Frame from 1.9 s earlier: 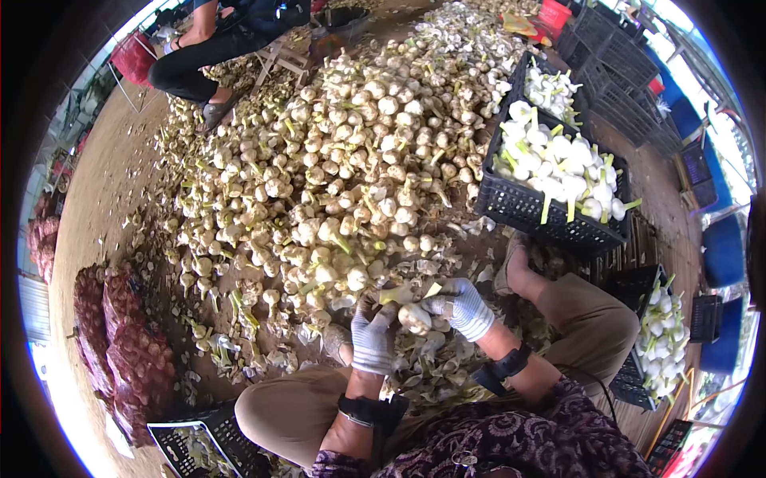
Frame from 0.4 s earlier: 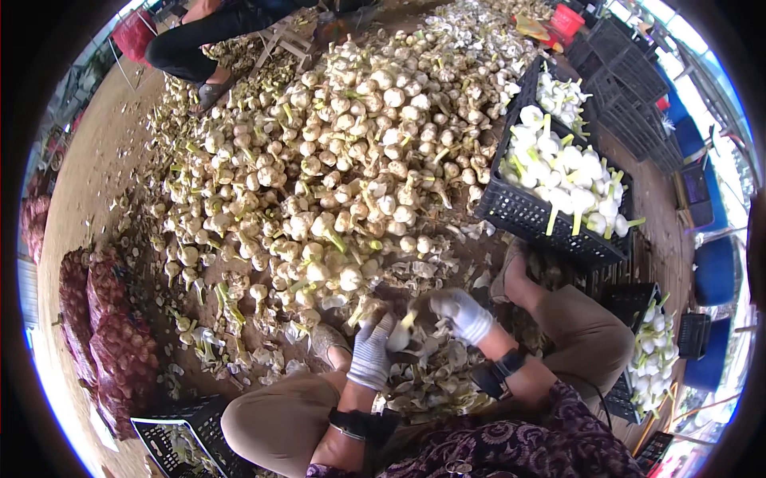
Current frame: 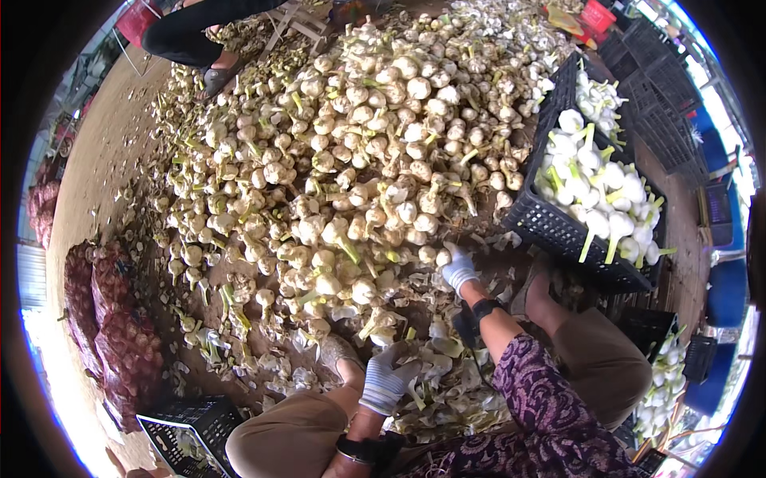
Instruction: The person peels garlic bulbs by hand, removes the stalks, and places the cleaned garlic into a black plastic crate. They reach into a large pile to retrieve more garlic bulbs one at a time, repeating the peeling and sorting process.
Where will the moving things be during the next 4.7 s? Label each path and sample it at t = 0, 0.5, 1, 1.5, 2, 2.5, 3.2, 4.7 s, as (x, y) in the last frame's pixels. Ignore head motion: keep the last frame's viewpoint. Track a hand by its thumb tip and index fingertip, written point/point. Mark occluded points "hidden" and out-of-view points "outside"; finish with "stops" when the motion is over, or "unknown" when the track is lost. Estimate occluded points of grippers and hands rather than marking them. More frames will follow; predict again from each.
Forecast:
small garlic bulb with stalk: hidden hidden hidden hidden (414, 398) (419, 402) (415, 408) (417, 419)
garlic bulb with short stalk: (443, 257) (402, 341) (418, 352) (423, 358) (415, 365) (424, 359) (420, 375) (428, 382)
left hand: (409, 365)/(409, 352) (418, 353)/(400, 321) (421, 365)/(403, 327) (431, 368)/(407, 335) (426, 385)/(416, 344) (434, 377)/(420, 341) (429, 389)/(425, 352) (430, 410)/(429, 353)
right hand: (434, 265)/(437, 245) (445, 329)/(431, 302) (427, 342)/(424, 317) (431, 343)/(425, 317) (438, 364)/(431, 339) (445, 353)/(437, 328) (455, 379)/(441, 346) (463, 355)/(454, 338)

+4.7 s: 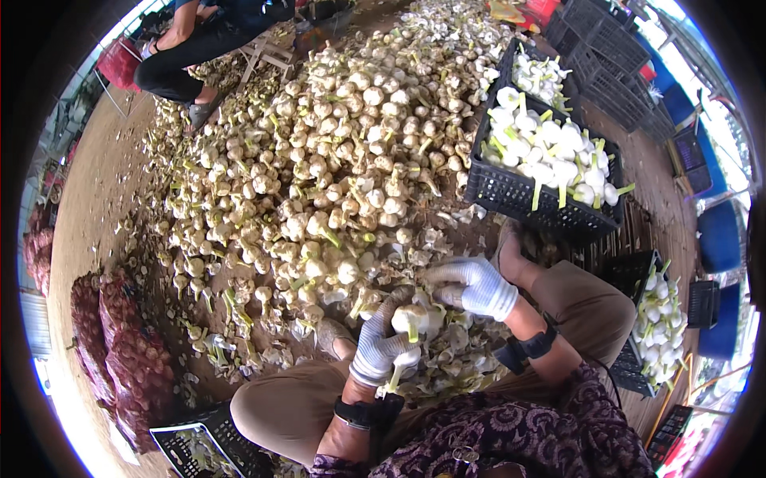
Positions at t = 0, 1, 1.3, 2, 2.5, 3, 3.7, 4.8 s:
small garlic bulb with stalk: (406, 358) (406, 349) (409, 372) (447, 262) hidden hidden hidden hidden
garlic bulb with short stalk: (410, 320) (420, 302) (430, 276) (435, 233) hidden hidden hidden hidden
garlic bulb with green stalk: hidden hidden hidden hidden hidden hidden (372, 282) (403, 297)
left hand: (414, 344)/(410, 297) (413, 324)/(407, 297) (427, 354)/(433, 337) (397, 320)/(401, 317) (422, 340)/(416, 337) (395, 323)/(387, 307) (379, 310)/(352, 284) (408, 318)/(391, 286)
right hand: (440, 295)/(430, 280) (428, 289)/(422, 280) (445, 257)/(440, 258) (463, 238)/(456, 224) (455, 165)/(451, 160) (383, 235)/(377, 234) (389, 260)/(383, 251) (410, 290)/(403, 278)

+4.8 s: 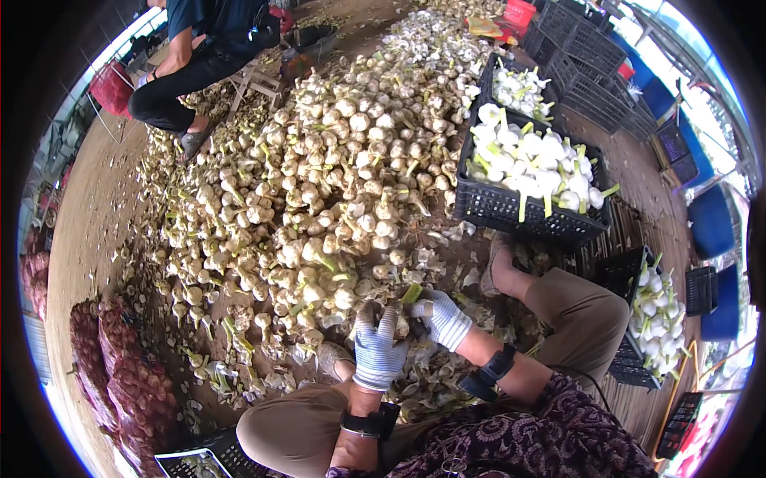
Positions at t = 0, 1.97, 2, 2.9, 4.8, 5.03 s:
garlic bulb with green stalk: (402, 314) (407, 304) (414, 296) (432, 282) hidden hidden
garlic bulb with long green stalk: (345, 298) (345, 298) (345, 298) (345, 298) (388, 323) (406, 321)
left hand: (407, 334)/(390, 304) (420, 364)/(427, 344) (421, 369)/(428, 351) (396, 336)/(387, 336) (399, 331)/(377, 306) (412, 334)/(398, 306)
right hand: (408, 307)/(401, 296) (425, 285)/(421, 289) (427, 280)/(422, 285) (452, 266)/(439, 268) (402, 296)/(397, 274) (409, 297)/(404, 287)

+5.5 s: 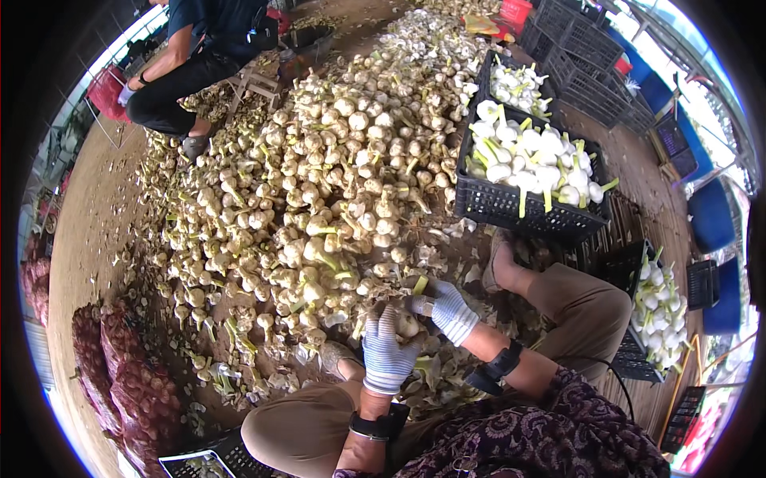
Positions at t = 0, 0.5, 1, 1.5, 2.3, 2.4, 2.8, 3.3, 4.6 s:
garlic bulb with long green stalk: (407, 323) (400, 318) (401, 319) (400, 317) (401, 330) (403, 331) (389, 341) (409, 321) (421, 297)
left hand: (421, 333)/(396, 307) (418, 332)/(387, 306) (415, 331)/(385, 306) (418, 333)/(386, 307) (385, 322)/(393, 319) (376, 326)/(398, 324) (349, 323)/(398, 319) (378, 315)/(381, 304) (406, 328)/(411, 327)
right hand: (408, 299)/(404, 285) (417, 304)/(411, 291) (417, 304)/(411, 295) (413, 304)/(407, 293) (413, 328)/(401, 306) (421, 326)/(405, 297) (410, 324)/(394, 298) (416, 297)/(407, 294) (440, 277)/(432, 285)

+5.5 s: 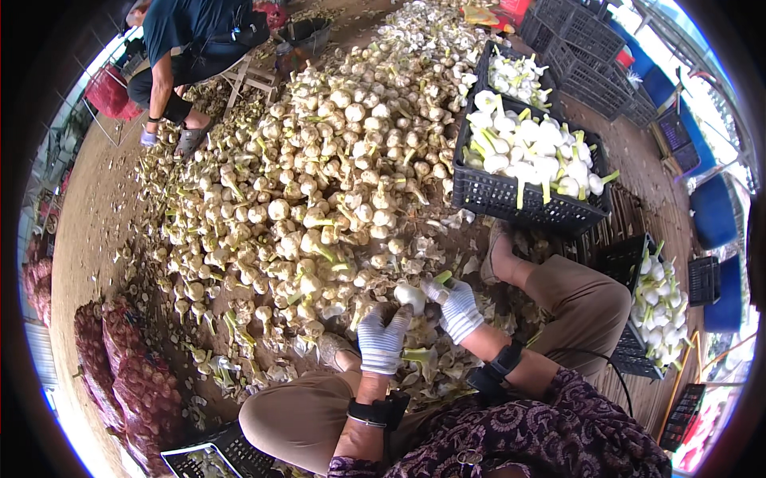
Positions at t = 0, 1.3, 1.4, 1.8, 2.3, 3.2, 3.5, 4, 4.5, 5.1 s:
garlic bulb with thick green stalk: hidden hidden hidden hidden hidden hidden hidden (314, 284) (324, 317) (356, 312)
left hand: (406, 306)/(404, 310) (395, 304)/(390, 305) (373, 303)/(377, 308) (428, 338)/(427, 328) (476, 414)/(500, 366) (295, 342)/(302, 313) (330, 376)/(317, 374) (328, 362)/(313, 352) (337, 338)/(302, 317) (365, 333)/(353, 300)
right hand: (426, 280)/(423, 281) (426, 287)/(413, 300) (430, 284)/(416, 290) (602, 190)/(587, 185) (457, 250)/(448, 251) (414, 272)/(411, 267) (375, 294)/(369, 283) (315, 293)/(314, 263) (331, 296)/(325, 307) (365, 292)/(363, 287)

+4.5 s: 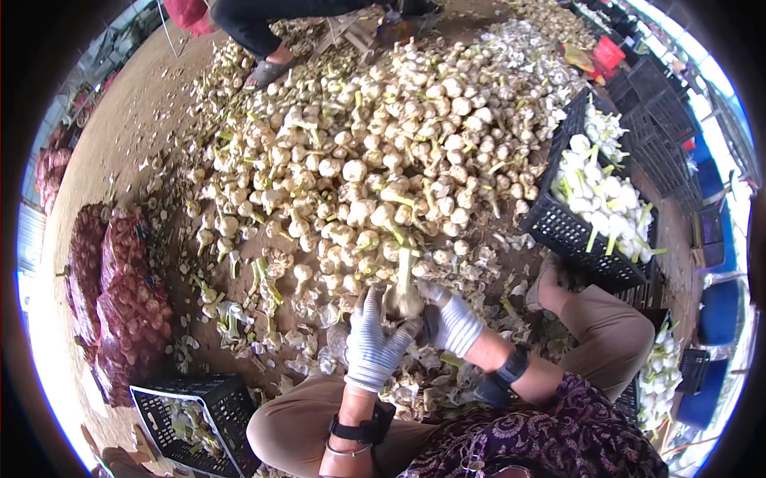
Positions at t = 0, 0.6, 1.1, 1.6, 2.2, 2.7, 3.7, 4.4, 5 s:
garlic bulb with thick green stalk: (406, 299) (445, 303) (445, 313) (444, 310) (439, 300) (448, 312) (472, 287) (460, 284) (433, 349)
left hand: (417, 324)/(380, 291) (445, 326)/(456, 290) (458, 328)/(424, 279) (458, 323)/(435, 287) (427, 306)/(442, 296) (453, 330)/(463, 311) (444, 327)/(431, 290) (466, 345)/(468, 334) (429, 325)/(430, 323)
right hand: (424, 279)/(404, 288) (459, 285)/(456, 279) (468, 307)/(462, 289) (464, 318)/(456, 299) (469, 310)/(457, 292) (457, 299)/(457, 287) (486, 274)/(477, 276) (479, 271)/(474, 268) (415, 259)/(415, 260)

